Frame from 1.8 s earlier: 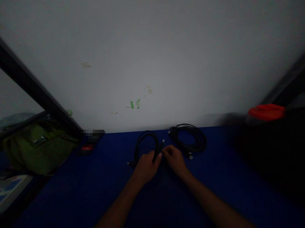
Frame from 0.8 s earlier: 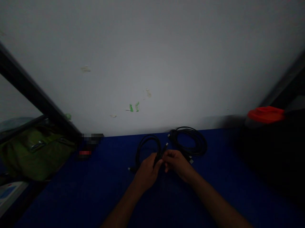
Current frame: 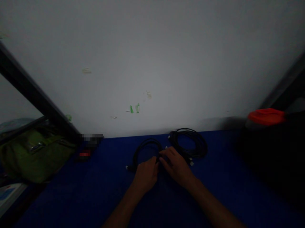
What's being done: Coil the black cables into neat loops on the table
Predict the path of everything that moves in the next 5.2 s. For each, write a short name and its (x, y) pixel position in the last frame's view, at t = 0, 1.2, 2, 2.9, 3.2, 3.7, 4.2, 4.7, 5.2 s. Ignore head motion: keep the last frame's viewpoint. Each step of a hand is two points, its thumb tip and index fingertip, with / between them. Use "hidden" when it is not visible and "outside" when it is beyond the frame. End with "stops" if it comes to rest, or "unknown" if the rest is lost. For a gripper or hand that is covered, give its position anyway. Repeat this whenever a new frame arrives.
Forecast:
right hand: (162, 159)/(159, 155) (163, 164)/(158, 165) (161, 165)/(159, 166) (159, 161)/(159, 164) (160, 161)/(162, 165) (160, 163)/(162, 165) (162, 161)/(164, 164) (163, 166)/(160, 165) (161, 161)/(161, 164)

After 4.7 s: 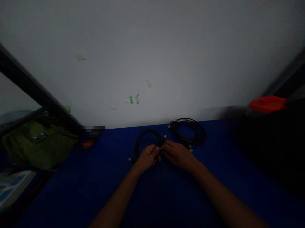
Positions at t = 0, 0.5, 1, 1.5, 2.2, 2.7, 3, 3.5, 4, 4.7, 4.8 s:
thick black coiled cable: (149, 145) (148, 145) (146, 144) (144, 144) (153, 138) (147, 139) (147, 139) stops
left hand: (161, 147)/(159, 155) (160, 146)/(159, 154) (158, 143)/(157, 152) (155, 141)/(158, 143) (159, 152)/(156, 156) (156, 149)/(151, 152) (155, 149)/(153, 153) (157, 149)/(156, 152) (159, 150)/(158, 152) (160, 148)/(158, 145) (160, 148)/(159, 145)
right hand: (164, 153)/(160, 153) (161, 148)/(161, 151) (159, 147)/(161, 149) (154, 154)/(156, 155) (166, 140)/(164, 138) (164, 155)/(161, 156) (165, 149)/(162, 151) (162, 143)/(163, 146) (160, 147)/(162, 148) (160, 148)/(162, 151) (159, 149)/(161, 153)

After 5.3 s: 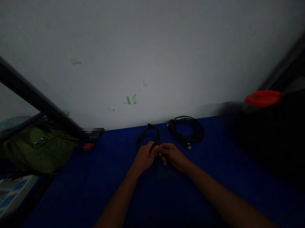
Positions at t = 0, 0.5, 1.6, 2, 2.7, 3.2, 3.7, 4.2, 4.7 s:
left hand: (158, 146)/(158, 149) (156, 148)/(158, 150) (157, 150)/(157, 152) (157, 147)/(157, 148) (158, 148)/(159, 150) (156, 149)/(156, 152) (160, 150)/(161, 155) stops
right hand: (157, 148)/(159, 152) (158, 147)/(159, 151) (160, 146)/(157, 148) (159, 149)/(161, 150) (157, 149)/(159, 152) (158, 144)/(159, 151) (159, 142)/(161, 147) (158, 144)/(161, 147) (157, 146)/(161, 148)

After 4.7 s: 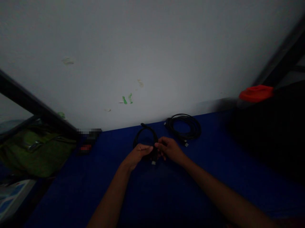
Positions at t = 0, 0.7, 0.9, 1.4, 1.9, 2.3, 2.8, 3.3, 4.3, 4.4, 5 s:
left hand: (154, 147)/(159, 155) (156, 146)/(157, 151) (157, 146)/(157, 149) (157, 144)/(156, 151) (154, 141)/(153, 147) (153, 141)/(152, 147) (153, 141)/(153, 148) (154, 142)/(154, 154) (154, 144)/(152, 152) stops
right hand: (155, 144)/(158, 147) (155, 143)/(157, 145) (155, 143)/(158, 145) (155, 143)/(159, 146) (154, 146)/(156, 150) (153, 150)/(154, 151) (153, 150)/(155, 153) (158, 150)/(157, 151) (157, 152)/(156, 150) (157, 153)/(155, 150) (156, 149)/(155, 150)

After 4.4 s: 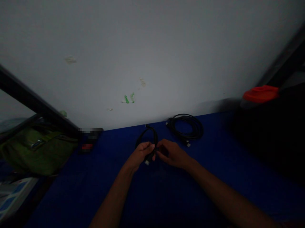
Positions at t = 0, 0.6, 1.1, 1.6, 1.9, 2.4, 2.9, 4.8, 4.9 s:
thick black coiled cable: (147, 142) (147, 142) (147, 142) (146, 141) (147, 141) (148, 141) (147, 141) (126, 138) (126, 139)
thin black coiled cable: (186, 127) (186, 127) (186, 127) (186, 127) (186, 127) (186, 127) (186, 127) (197, 119) (196, 119)
left hand: (156, 144)/(154, 153) (157, 143)/(154, 151) (157, 143)/(154, 150) (156, 142)/(154, 150) (156, 142)/(155, 150) (157, 144)/(155, 152) (157, 143)/(155, 151) (133, 135)/(129, 140) (139, 135)/(137, 138)
right hand: (159, 153)/(157, 150) (158, 149)/(157, 150) (157, 146)/(159, 149) (158, 145)/(159, 148) (159, 149)/(156, 149) (161, 150)/(157, 150) (156, 146)/(158, 149) (186, 119)/(186, 122) (183, 122)/(183, 123)

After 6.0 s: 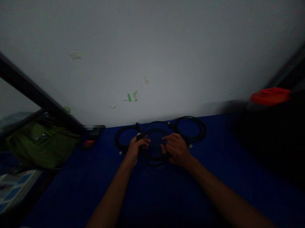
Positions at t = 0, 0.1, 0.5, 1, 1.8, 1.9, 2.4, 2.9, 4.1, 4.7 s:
thin black coiled cable: (157, 143) (156, 145) (158, 140) (156, 137) (154, 136) (153, 136) (154, 136) (154, 136) (154, 139) (153, 139)
left hand: (147, 141)/(147, 137) (147, 141)/(145, 132) (151, 138)/(155, 142) (162, 146)/(161, 152) (162, 148)/(162, 148) (161, 146)/(160, 145) (158, 144)/(156, 141) (158, 143)/(155, 137) (163, 149)/(164, 142) (159, 150)/(161, 146)
right hand: (162, 147)/(165, 154) (162, 146)/(167, 153) (165, 140)/(169, 146) (166, 139)/(166, 129) (166, 149)/(165, 149) (166, 148)/(166, 149) (165, 145)/(163, 147) (162, 141)/(169, 141) (164, 136)/(168, 138) (159, 147)/(159, 145)

